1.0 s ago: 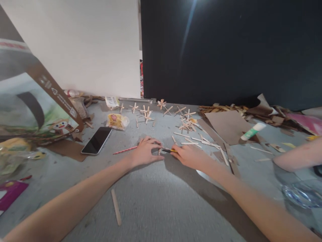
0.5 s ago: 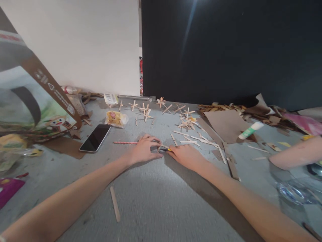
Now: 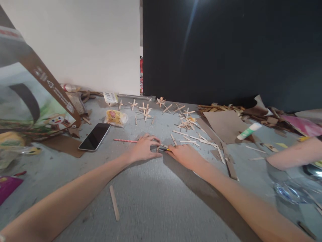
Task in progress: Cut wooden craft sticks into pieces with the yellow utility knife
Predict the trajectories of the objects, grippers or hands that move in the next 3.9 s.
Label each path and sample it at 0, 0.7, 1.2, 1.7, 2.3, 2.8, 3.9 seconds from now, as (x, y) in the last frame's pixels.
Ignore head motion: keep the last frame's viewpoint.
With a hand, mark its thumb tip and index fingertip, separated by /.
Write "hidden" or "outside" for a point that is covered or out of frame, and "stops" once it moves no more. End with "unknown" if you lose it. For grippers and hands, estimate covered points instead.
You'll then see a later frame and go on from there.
yellow utility knife: (166, 149) (166, 148) (161, 147) (164, 149) (170, 153) (171, 152) (168, 159)
left hand: (162, 156)/(162, 149) (161, 156)/(163, 149) (161, 155)/(162, 149) (161, 156)/(161, 147) (161, 155)/(161, 140) (163, 156)/(158, 139) (161, 160)/(162, 142)
right hand: (167, 152)/(170, 151) (166, 152)/(171, 151) (164, 149)/(167, 149) (166, 152)/(169, 154) (168, 156)/(173, 155) (169, 156)/(168, 154) (167, 161)/(163, 156)

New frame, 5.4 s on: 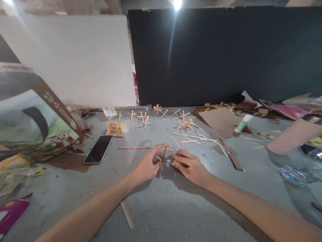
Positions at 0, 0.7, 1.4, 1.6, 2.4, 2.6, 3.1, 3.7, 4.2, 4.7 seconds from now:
yellow utility knife: (174, 160) (174, 160) (174, 160) (174, 159) (174, 160) (174, 160) (174, 161) (178, 155) (174, 160) (173, 161)
right hand: (173, 162)/(167, 159) (174, 162)/(167, 159) (173, 161)/(167, 158) (173, 160)/(167, 158) (173, 161)/(167, 161) (172, 161)/(167, 161) (173, 161)/(168, 162) (177, 155)/(172, 154) (173, 161)/(167, 159) (172, 161)/(167, 160)

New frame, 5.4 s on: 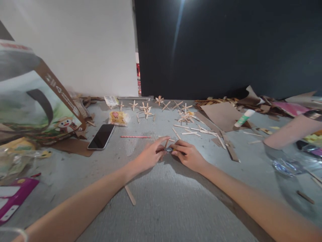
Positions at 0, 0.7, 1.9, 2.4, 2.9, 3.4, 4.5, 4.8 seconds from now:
left hand: (166, 151)/(170, 139) (166, 152)/(170, 140) (168, 151)/(167, 138) (167, 152)/(169, 139) (167, 152)/(168, 138) (163, 154)/(167, 138) (162, 157)/(170, 138) (165, 154)/(169, 136)

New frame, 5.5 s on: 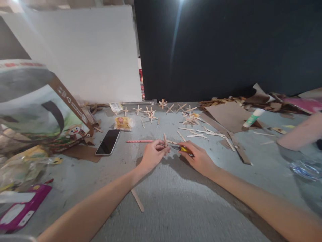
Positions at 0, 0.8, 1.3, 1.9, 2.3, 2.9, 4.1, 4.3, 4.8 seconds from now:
yellow utility knife: (184, 149) (181, 151) (181, 150) (181, 151) (181, 149) (182, 147) (175, 146) stops
left hand: (171, 148)/(166, 148) (172, 150)/(169, 151) (171, 148)/(166, 135) (173, 150)/(168, 135) (168, 146)/(167, 139) (163, 145)/(166, 144) (165, 141)/(168, 142) stops
right hand: (180, 151)/(176, 146) (181, 152)/(175, 149) (181, 151)/(175, 149) (181, 152)/(175, 150) (182, 151)/(175, 148) (191, 155)/(183, 149) (181, 152)/(174, 142) stops

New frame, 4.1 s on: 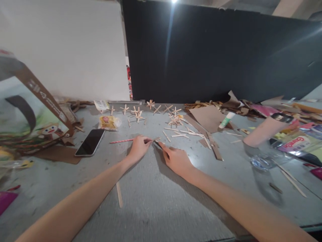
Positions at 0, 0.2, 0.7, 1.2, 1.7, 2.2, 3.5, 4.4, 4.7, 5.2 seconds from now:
short wooden craft stick: (155, 140) (155, 140) (155, 140) (155, 140) (155, 139) (155, 140) (155, 140) (150, 131) (149, 131) (146, 133)
left hand: (151, 142)/(153, 142) (151, 142)/(153, 142) (151, 141)/(153, 142) (151, 142)/(154, 142) (152, 142)/(155, 142) (151, 142)/(155, 142) (152, 142)/(155, 143) (150, 136)/(150, 137) stops
right hand: (164, 152)/(159, 142) (164, 151)/(159, 142) (165, 151)/(158, 142) (165, 153)/(159, 142) (165, 152)/(160, 145) (165, 153)/(159, 144) (166, 154)/(159, 144) (161, 154)/(155, 146) (165, 147)/(158, 142) (167, 144)/(160, 140)

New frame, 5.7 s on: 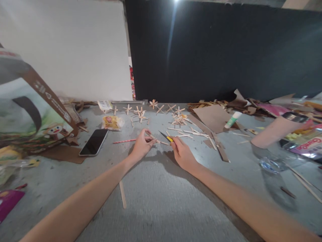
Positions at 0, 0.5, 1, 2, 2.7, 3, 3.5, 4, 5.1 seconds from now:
yellow utility knife: (169, 138) (170, 138) (172, 139) (164, 143) (161, 145) stops
short wooden craft stick: (151, 136) (156, 139) (158, 143) (158, 141) stops
left hand: (158, 139)/(151, 135) (155, 139)/(154, 141) (157, 142)/(156, 145) stops
right hand: (172, 142)/(166, 139) (172, 143)/(166, 139) (173, 150)/(171, 136) (170, 153)/(164, 143) (168, 154)/(162, 143) (168, 154)/(162, 143) (167, 153)/(162, 142) (167, 153)/(161, 143) (164, 154)/(160, 143)

